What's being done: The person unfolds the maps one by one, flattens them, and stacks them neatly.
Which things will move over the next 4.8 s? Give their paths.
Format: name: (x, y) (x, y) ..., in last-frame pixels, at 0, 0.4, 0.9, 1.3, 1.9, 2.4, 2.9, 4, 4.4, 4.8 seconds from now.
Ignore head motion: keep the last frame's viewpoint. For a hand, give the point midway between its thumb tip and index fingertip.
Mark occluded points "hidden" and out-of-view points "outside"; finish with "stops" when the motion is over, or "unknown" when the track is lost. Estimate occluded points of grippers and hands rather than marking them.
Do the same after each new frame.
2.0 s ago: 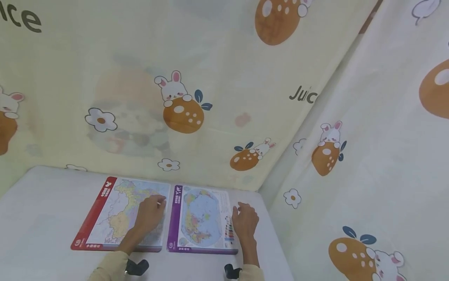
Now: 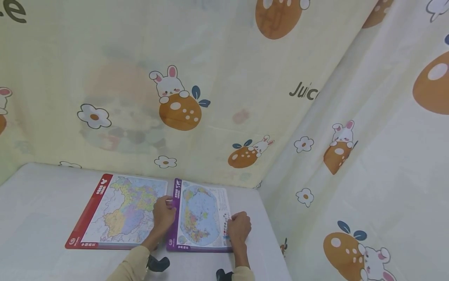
purple-edged folding world map: (201, 215) (201, 215) (200, 212) (199, 209) (201, 207) (196, 206) (193, 208) (188, 210) stops
left hand: (183, 199) (182, 201) (179, 198) (174, 194) (153, 189) (136, 188) (122, 190) (109, 194) stops
right hand: (240, 214) (240, 213) (242, 210) (250, 208) (261, 208) (266, 211) (267, 212) (273, 215) stops

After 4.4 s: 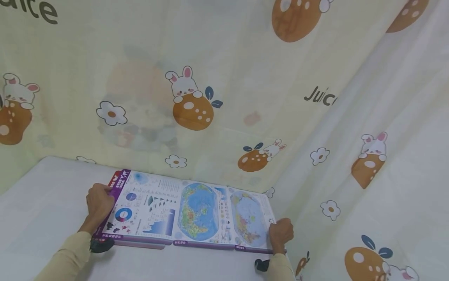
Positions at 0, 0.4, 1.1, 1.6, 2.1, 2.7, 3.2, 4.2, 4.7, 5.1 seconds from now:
purple-edged folding world map: (196, 212) (196, 210) (191, 203) (193, 202) (193, 206) (192, 209) (188, 210) stops
red-edged folding China map: (130, 244) (130, 244) (124, 244) (124, 244) (122, 247) (120, 251) (120, 250) (119, 250) (123, 254) (129, 261)
left hand: (121, 190) (120, 189) (128, 176) (128, 179) (124, 187) (120, 194) (107, 203) (96, 225) (95, 234) (94, 245)
right hand: (283, 223) (284, 222) (220, 216) (213, 224) (213, 223) (212, 224) (208, 223) (171, 251) (174, 251) (181, 254)

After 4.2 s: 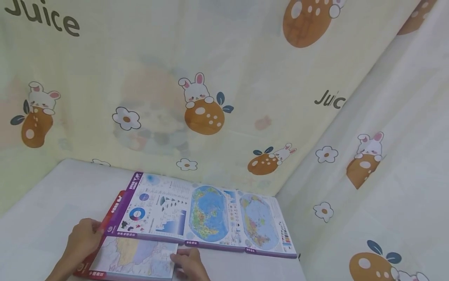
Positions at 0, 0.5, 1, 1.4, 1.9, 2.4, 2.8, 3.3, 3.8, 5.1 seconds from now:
red-edged folding China map: (133, 250) (136, 254) (143, 261) (152, 262) (162, 264) (175, 239) (181, 220) (185, 210) (185, 209) (195, 209)
left hand: (111, 225) (111, 234) (111, 245) (118, 249) (125, 255) (145, 229) (156, 212) (163, 203) stops
right hand: (183, 252) (186, 252) (193, 255) (208, 260) (226, 264) (226, 241) (223, 224) (224, 212) (225, 212) (241, 212)

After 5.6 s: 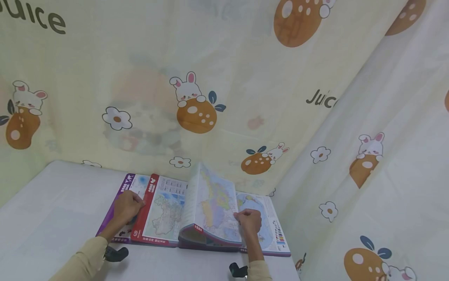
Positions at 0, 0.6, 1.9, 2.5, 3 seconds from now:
left hand: (152, 201) (148, 199) (130, 199) (127, 199) unknown
right hand: (243, 212) (251, 213) (271, 219) (279, 221) unknown

